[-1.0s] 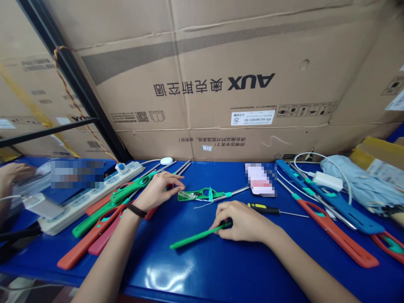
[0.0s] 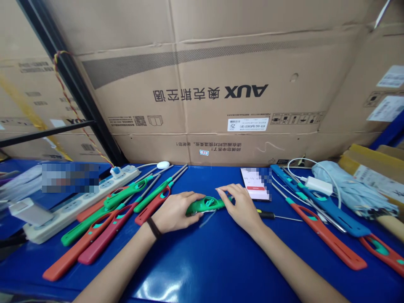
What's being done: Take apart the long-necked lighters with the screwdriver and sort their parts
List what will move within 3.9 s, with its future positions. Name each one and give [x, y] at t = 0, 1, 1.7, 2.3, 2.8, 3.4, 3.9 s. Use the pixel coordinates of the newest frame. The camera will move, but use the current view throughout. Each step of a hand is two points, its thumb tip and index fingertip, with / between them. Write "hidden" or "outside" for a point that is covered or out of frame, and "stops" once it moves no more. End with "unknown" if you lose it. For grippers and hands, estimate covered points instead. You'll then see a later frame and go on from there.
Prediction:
green lighter casing half: [205, 205] [207, 182] [207, 170] [200, 169] stops
opened green lighter with metal neck: [216, 206] [218, 184] [215, 175] [210, 170] stops
red long-necked lighter: [158, 201] [158, 201] [158, 201] [158, 201] [158, 201] [153, 200] [177, 210]
thin whitish wire piece: [207, 218] [202, 194] [195, 187] [189, 181] [193, 173] stops
left hand: [201, 214]/[206, 197] [208, 183]/[215, 177] [209, 177]/[213, 174] [187, 184]/[183, 181] [191, 174]/[183, 167] [156, 203]/[153, 203] [177, 218]/[177, 216]
right hand: [219, 192]/[215, 191] [224, 187]/[222, 194] [212, 201]/[213, 207] [206, 208]/[208, 214] [209, 208]/[211, 216] [208, 212]/[210, 220] [212, 209]/[207, 196]

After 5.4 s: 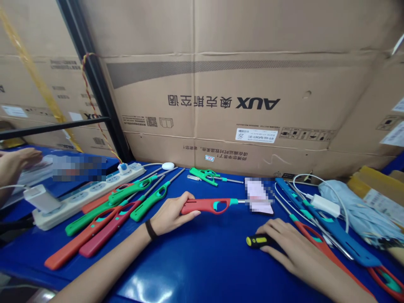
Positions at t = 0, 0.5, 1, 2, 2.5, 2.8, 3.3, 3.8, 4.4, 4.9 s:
red long-necked lighter: [216, 205] [227, 246] [223, 244] [219, 244] [222, 236] [236, 236] [222, 246] [223, 239] [225, 257] [224, 257]
black and yellow screwdriver: [260, 241] [215, 196] [212, 196] [207, 202] [204, 209] [213, 215] [198, 213] [210, 209] [212, 206] [207, 215]
left hand: [198, 212]/[194, 206] [208, 250]/[207, 227] [205, 248]/[204, 225] [208, 248]/[208, 225] [211, 249]/[216, 225] [209, 246]/[207, 229] [211, 254]/[210, 232] [211, 255]/[207, 229] [214, 259]/[206, 237] [213, 257]/[206, 239]
right hand: [263, 247]/[258, 239] [212, 199]/[215, 187] [208, 200]/[211, 187] [199, 213]/[213, 207] [191, 221]/[209, 206] [198, 218]/[199, 200] [198, 216]/[193, 210] [203, 211]/[217, 207] [219, 198]/[205, 202] [215, 199]/[204, 208]

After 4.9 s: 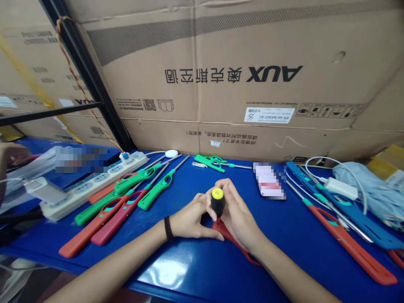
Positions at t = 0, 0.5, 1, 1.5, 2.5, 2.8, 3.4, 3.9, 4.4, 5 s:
black and yellow screwdriver: [218, 203] [224, 193] [229, 200] [233, 199] [236, 195] [229, 194] [233, 190] [236, 192] [231, 194] [236, 194]
right hand: [228, 186]/[215, 195] [236, 179]/[213, 196] [247, 186]/[220, 203] [253, 183]/[222, 202] [251, 175]/[223, 199] [242, 178]/[221, 196] [248, 179]/[219, 191] [256, 178]/[227, 193] [246, 176]/[224, 195] [250, 175]/[226, 202]

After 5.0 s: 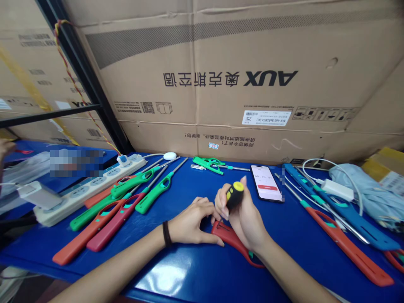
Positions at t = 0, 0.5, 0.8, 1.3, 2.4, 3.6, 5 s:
red long-necked lighter: [239, 244] [239, 244] [239, 244] [240, 246] [240, 242] [240, 243] [251, 243]
black and yellow screwdriver: [235, 197] [237, 195] [233, 195] [234, 194] [232, 192] [238, 193] [234, 220]
left hand: [225, 248]/[218, 226] [225, 249]/[219, 225] [224, 249]/[217, 226] [226, 249]/[218, 226] [226, 250]/[218, 226] [226, 252]/[218, 228] [219, 225]/[216, 227]
right hand: [249, 178]/[225, 205] [255, 177]/[225, 197] [246, 178]/[222, 200] [247, 180]/[224, 198] [246, 178]/[227, 192] [242, 182]/[228, 193] [224, 250]/[231, 224]

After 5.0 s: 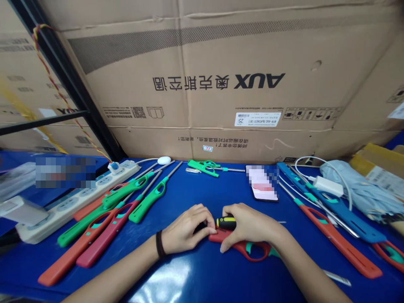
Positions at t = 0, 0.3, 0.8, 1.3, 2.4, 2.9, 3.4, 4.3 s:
black and yellow screwdriver: [230, 223] [228, 224] [229, 223] [229, 223] [231, 209] [232, 222] [232, 221] [237, 220]
left hand: [215, 230]/[213, 232] [214, 229]/[213, 232] [214, 229]/[213, 228] [213, 212]/[212, 216] [215, 231]/[219, 229] [217, 231]/[221, 232] [214, 230]/[212, 231] [216, 227]/[214, 227]
right hand: [221, 256]/[227, 228] [220, 253]/[230, 229] [221, 250]/[229, 227] [220, 249]/[225, 225] [220, 219]/[224, 218] [223, 251]/[228, 226] [224, 249]/[227, 223] [237, 254]/[237, 226]

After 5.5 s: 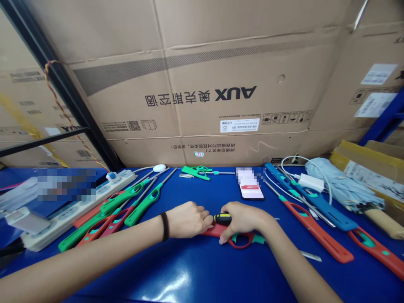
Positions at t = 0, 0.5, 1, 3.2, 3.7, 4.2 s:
red long-necked lighter: [236, 237] [235, 235] [246, 238] [203, 296] [207, 301] [207, 280]
black and yellow screwdriver: [226, 218] [226, 218] [236, 193] [251, 230] stops
left hand: [210, 225]/[203, 224] [201, 210]/[192, 217] [247, 254]/[243, 241] unknown
right hand: [222, 248]/[223, 223] [220, 246]/[221, 220] [228, 197]/[231, 193] [201, 276]/[208, 287] [204, 275]/[211, 290] [219, 242]/[219, 245]

